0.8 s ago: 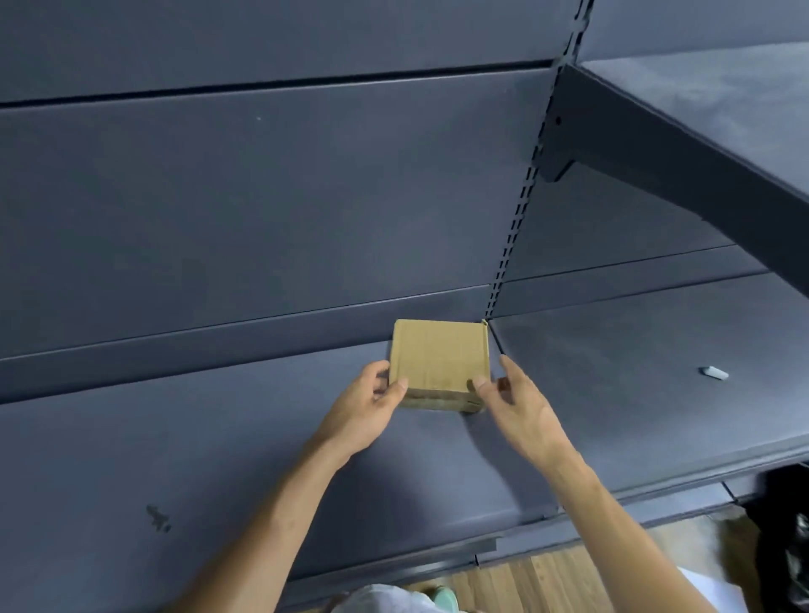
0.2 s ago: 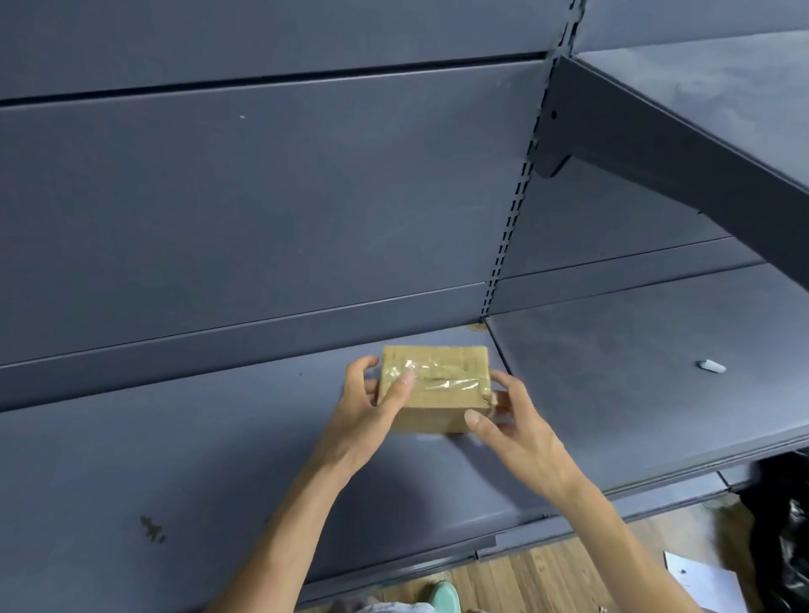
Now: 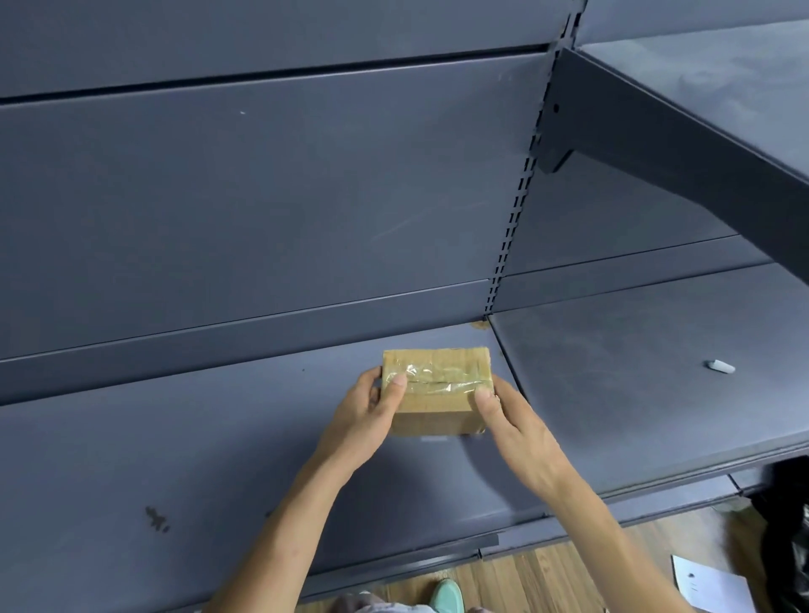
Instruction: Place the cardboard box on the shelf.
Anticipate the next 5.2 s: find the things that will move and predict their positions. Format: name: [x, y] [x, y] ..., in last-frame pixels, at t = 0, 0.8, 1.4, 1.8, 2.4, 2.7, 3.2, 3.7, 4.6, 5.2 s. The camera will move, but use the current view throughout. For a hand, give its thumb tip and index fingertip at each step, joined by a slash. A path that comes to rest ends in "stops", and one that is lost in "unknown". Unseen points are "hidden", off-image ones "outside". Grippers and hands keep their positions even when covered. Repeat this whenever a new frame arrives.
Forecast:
small cardboard box with white label and blue-bordered sticker: [437, 391] [431, 407] [432, 411] [403, 428] outside outside outside outside outside outside
left hand: [400, 368]/[399, 372] [403, 412]/[393, 391] [405, 427]/[404, 404] [377, 457]/[363, 426] outside outside outside outside outside outside
right hand: [482, 388]/[467, 381] [455, 413]/[481, 353] [460, 420]/[465, 378] [427, 443]/[433, 396] outside/[145, 542] outside outside outside outside outside

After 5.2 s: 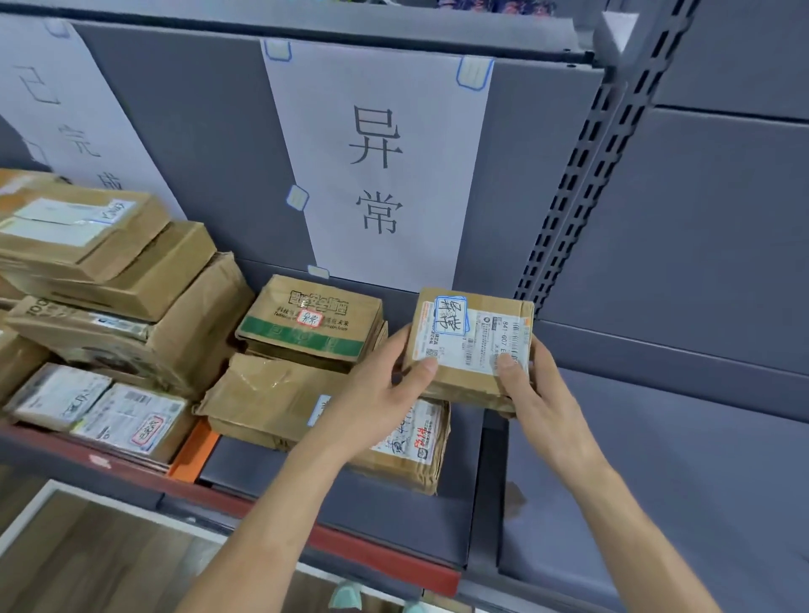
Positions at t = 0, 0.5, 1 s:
small cardboard box with white label and blue-bordered sticker: [471, 346] [450, 357] [438, 360]
left hand: [435, 356]/[444, 327] [406, 374]/[405, 333] [404, 380]/[406, 353]
right hand: [505, 354]/[512, 327] [483, 360]/[480, 349] [465, 370]/[469, 356]

